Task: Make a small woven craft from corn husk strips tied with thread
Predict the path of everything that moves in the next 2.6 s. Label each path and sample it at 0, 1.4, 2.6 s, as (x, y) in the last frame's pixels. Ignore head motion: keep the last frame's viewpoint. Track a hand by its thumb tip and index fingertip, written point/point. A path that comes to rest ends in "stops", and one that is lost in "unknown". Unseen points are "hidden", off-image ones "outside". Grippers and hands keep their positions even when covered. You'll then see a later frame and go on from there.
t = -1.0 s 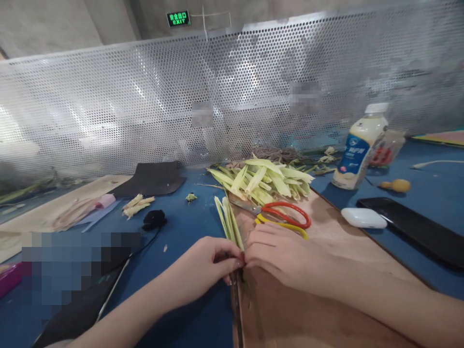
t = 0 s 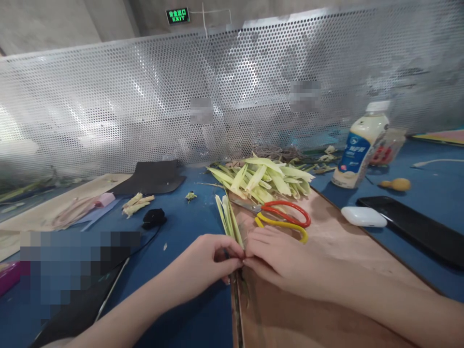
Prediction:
right hand: (247, 258)/(251, 264) (247, 256)/(248, 264) (267, 226)/(274, 225)

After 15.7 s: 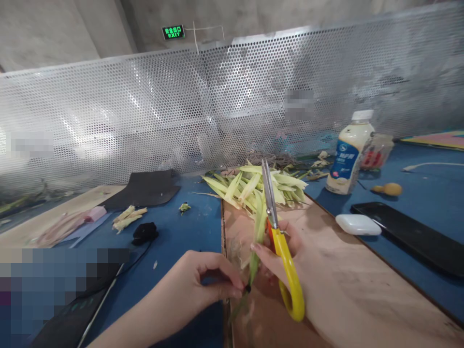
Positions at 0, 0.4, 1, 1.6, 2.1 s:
left hand: (242, 293)/(244, 296) (242, 292)/(244, 296) (239, 293)/(240, 287) (234, 297)/(246, 302) (237, 296)/(242, 294)

